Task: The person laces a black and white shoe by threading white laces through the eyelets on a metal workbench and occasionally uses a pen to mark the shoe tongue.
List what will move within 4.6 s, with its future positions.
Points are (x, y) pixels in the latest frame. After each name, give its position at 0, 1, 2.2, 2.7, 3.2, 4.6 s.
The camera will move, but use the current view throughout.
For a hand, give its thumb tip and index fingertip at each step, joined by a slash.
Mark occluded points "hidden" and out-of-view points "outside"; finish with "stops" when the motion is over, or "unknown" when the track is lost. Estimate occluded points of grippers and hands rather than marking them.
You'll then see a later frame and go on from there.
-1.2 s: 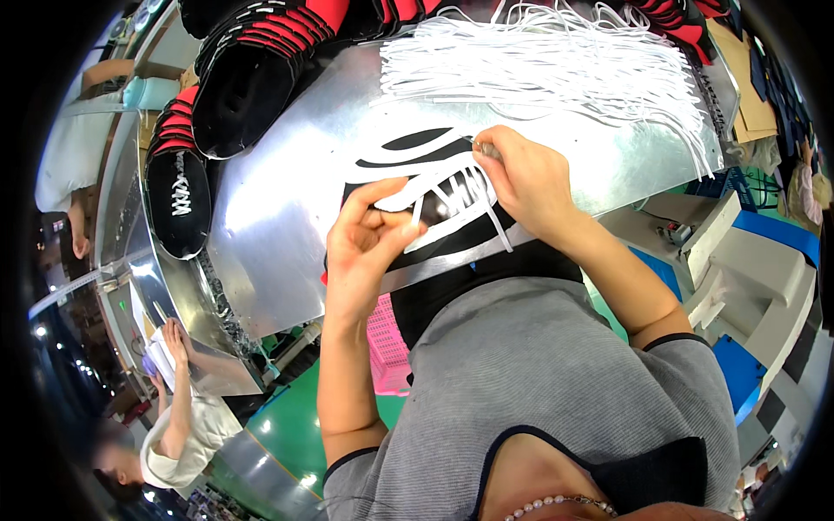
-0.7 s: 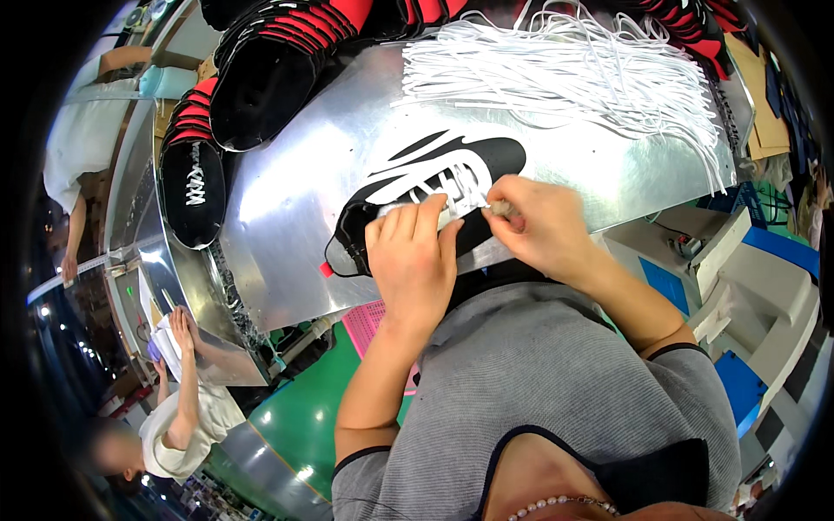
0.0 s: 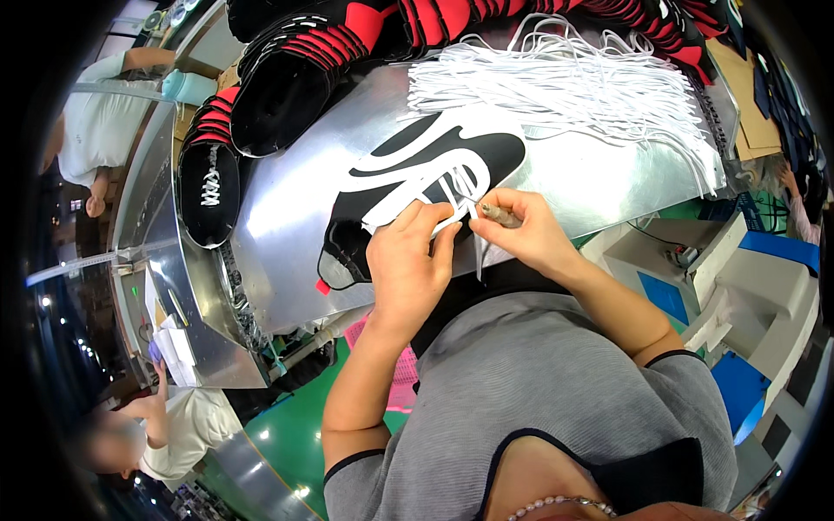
black and white shoe upper: (420, 189) (420, 198) (426, 218) (405, 217) (389, 209) (420, 226)
white shoelace: (463, 198) (458, 179) (461, 219) (436, 243) (421, 221) (451, 218)
tan marking pen: (499, 215) (492, 173) (516, 194) (480, 210) (447, 224) (493, 146)
left hand: (453, 224)/(448, 214) (457, 215)/(440, 205) (452, 247)/(443, 243) (430, 254)/(427, 251) (419, 243)/(418, 238) (446, 253)/(439, 231)
right hand: (472, 232)/(475, 231) (470, 180)/(475, 161) (495, 211)/(482, 192) (446, 229)/(434, 217) (446, 227)/(425, 217) (463, 158)/(456, 142)

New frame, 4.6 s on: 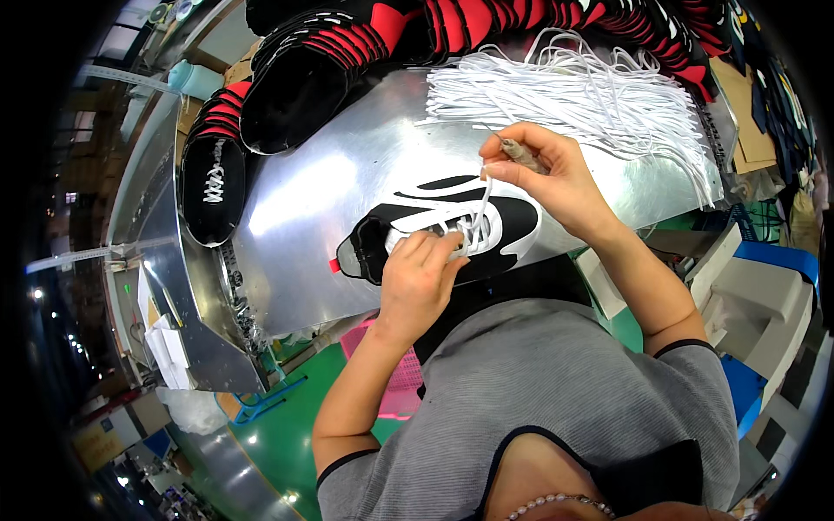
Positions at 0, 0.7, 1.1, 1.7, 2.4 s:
black and white shoe upper: (438, 229) (434, 230) (437, 229) (399, 240) (396, 239)
white shoelace: (477, 221) (467, 237) (468, 241) (428, 246) (407, 238)
tan marking pen: (521, 154) (474, 204) (490, 217) (464, 228) (434, 241)
left hand: (463, 257)/(458, 235) (450, 227)/(420, 206) (449, 231)/(420, 205) (397, 240)/(380, 208) (414, 247)/(400, 212)
right hand: (492, 163)/(485, 147) (457, 214)/(454, 199) (479, 225)/(483, 215) (447, 216)/(448, 205) (428, 241)/(415, 232)

